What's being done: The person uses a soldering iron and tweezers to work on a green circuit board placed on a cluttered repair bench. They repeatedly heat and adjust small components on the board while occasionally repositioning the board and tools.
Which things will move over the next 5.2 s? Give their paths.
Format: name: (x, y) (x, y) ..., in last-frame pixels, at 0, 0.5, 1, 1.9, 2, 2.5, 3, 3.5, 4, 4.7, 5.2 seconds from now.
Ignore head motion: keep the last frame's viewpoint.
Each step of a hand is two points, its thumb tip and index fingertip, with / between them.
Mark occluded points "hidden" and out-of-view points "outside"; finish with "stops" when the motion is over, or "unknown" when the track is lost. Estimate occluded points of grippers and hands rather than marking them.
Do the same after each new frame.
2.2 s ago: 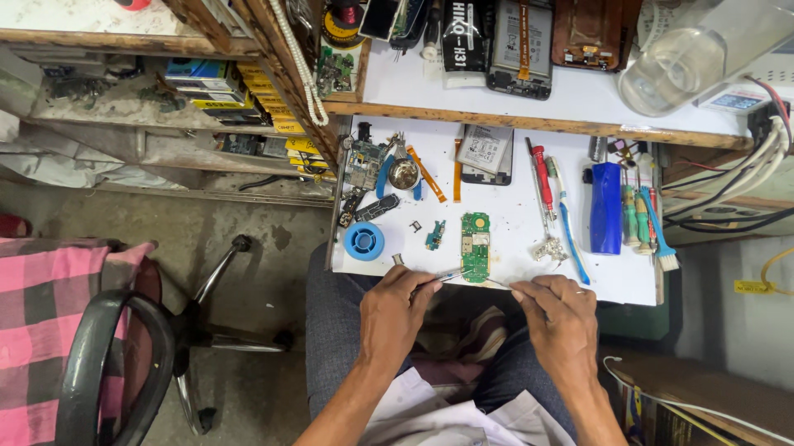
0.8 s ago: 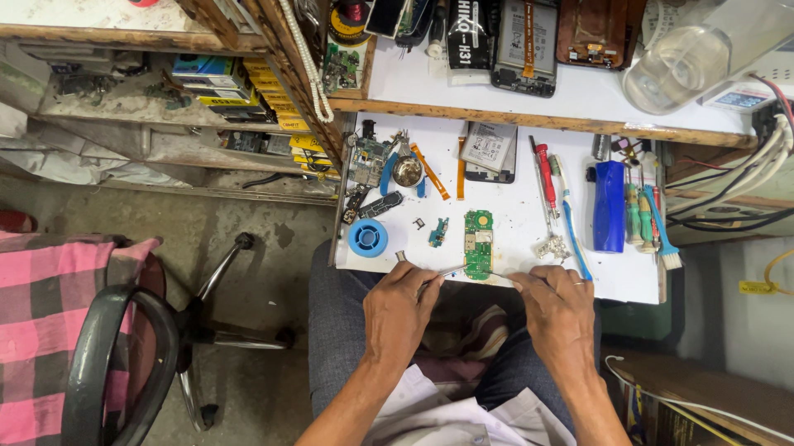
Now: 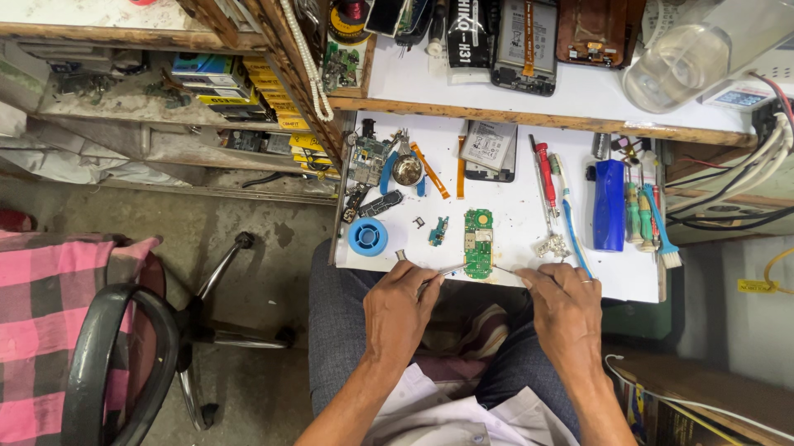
thin metal probe tool: (511, 273) (508, 273) (508, 273) (498, 270) (496, 270) (502, 269) (503, 266) (503, 266) (499, 264) (504, 266) (504, 250)
right hand: (532, 286)/(521, 271) (528, 287)/(516, 270) (527, 287)/(515, 270) (517, 286)/(502, 268) (516, 285)/(502, 268) (520, 284)/(507, 268) (527, 281)/(512, 265) (526, 280)/(509, 263) (525, 280)/(509, 261) (530, 279)/(512, 263) (529, 263)/(510, 247)

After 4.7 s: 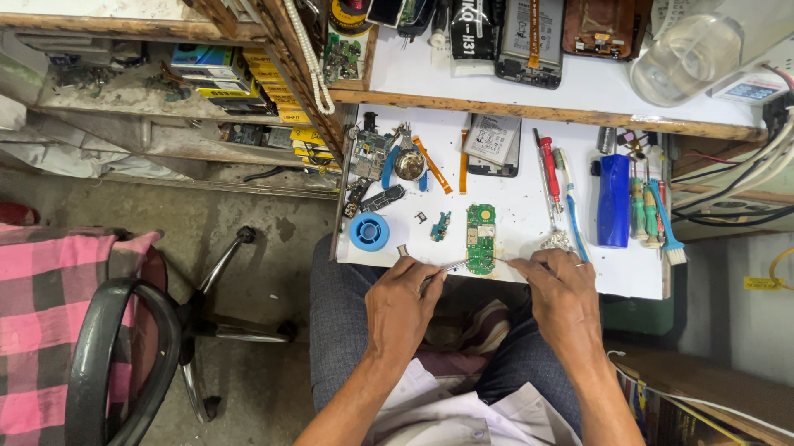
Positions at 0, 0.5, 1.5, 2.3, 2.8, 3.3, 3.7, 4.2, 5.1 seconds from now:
thin metal probe tool: (506, 261) (507, 246) (502, 247) (503, 241) (502, 238) (502, 234) (506, 234) (501, 235) (499, 243)
right hand: (532, 275)/(515, 259) (531, 259)/(512, 243) (524, 258)/(508, 241) (524, 252)/(508, 240) (524, 246)/(507, 234) (524, 244)/(509, 233) (530, 244)/(514, 233) (526, 245)/(509, 234) (525, 251)/(506, 241)

